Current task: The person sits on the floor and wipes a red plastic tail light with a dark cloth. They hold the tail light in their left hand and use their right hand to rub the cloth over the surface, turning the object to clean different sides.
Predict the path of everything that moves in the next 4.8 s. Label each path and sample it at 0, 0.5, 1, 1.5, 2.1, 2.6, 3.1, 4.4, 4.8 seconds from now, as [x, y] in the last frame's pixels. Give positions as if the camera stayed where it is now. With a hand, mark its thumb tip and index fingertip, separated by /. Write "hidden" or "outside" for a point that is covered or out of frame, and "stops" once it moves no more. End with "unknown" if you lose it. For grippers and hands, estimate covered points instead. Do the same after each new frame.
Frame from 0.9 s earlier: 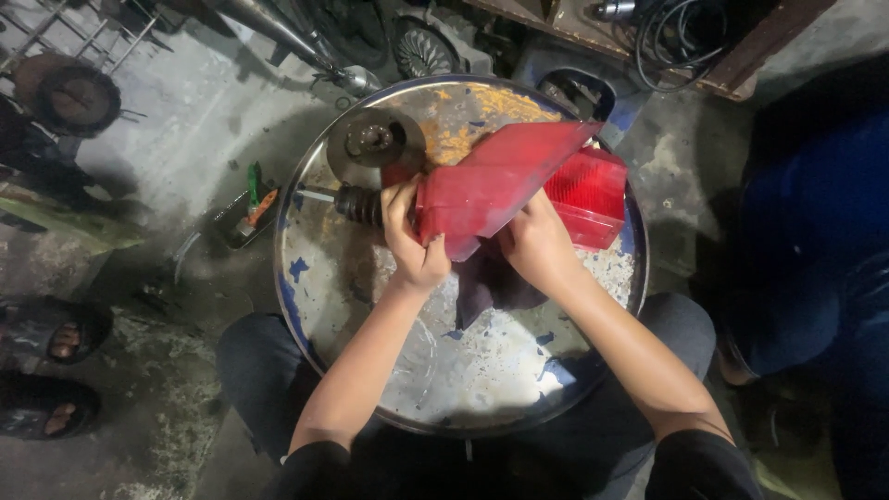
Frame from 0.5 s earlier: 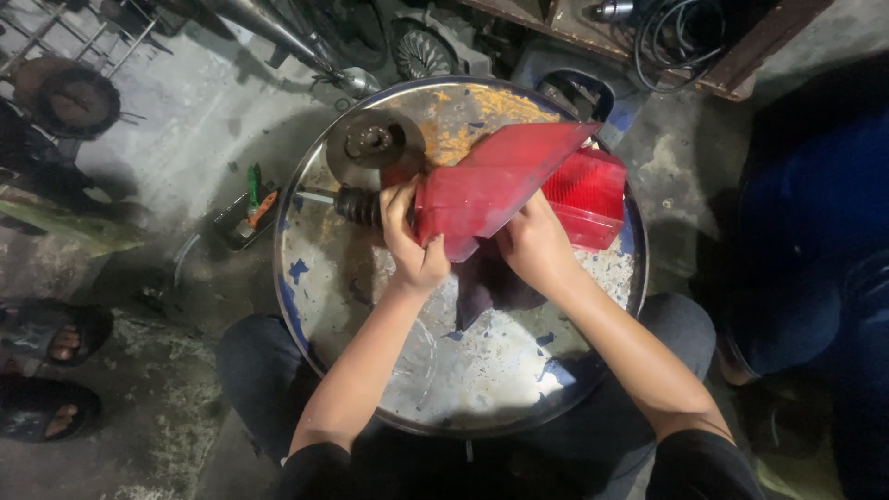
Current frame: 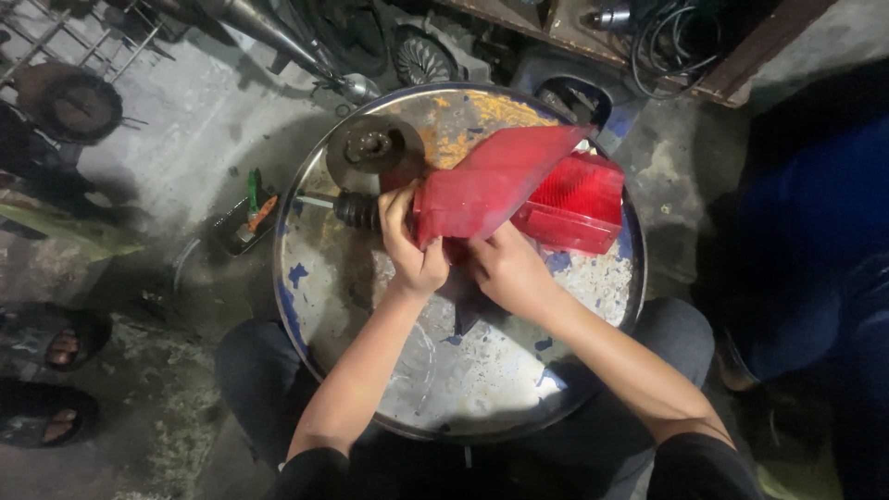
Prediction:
red plastic tail light cover: [486, 182] [436, 150] [452, 152] [459, 152] [468, 148] [484, 172] [473, 194] [461, 210] [468, 214]
dark purple cloth: [475, 293] [498, 271] [492, 276] [488, 280] [497, 280] [518, 278] [512, 288] [506, 298] [501, 298]
left hand: [435, 222]/[418, 184] [384, 184]/[348, 168] [402, 184]/[389, 175] [413, 188]/[406, 181] [424, 185]/[414, 177] [437, 181]/[427, 169] [416, 180]/[414, 172] [415, 183]/[403, 161] [421, 185]/[410, 165]
right hand: [472, 251]/[467, 232] [524, 197]/[518, 186] [510, 219]/[518, 220] [502, 232]/[504, 230] [524, 219]/[519, 217] [571, 179]/[582, 178] [525, 213]/[531, 197] [517, 248]/[509, 214] [518, 239]/[518, 216]

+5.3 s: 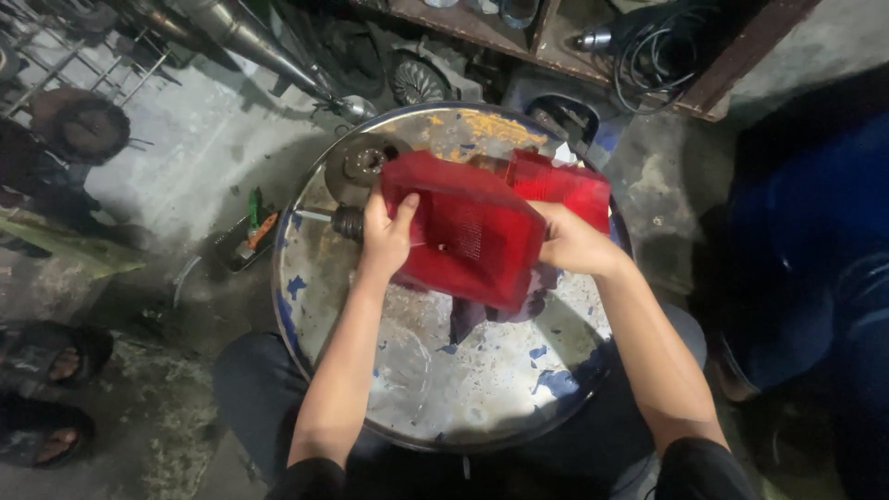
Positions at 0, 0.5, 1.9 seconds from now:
right hand: [504, 252]/[503, 230] [510, 238]/[513, 216] [524, 239]/[520, 218]

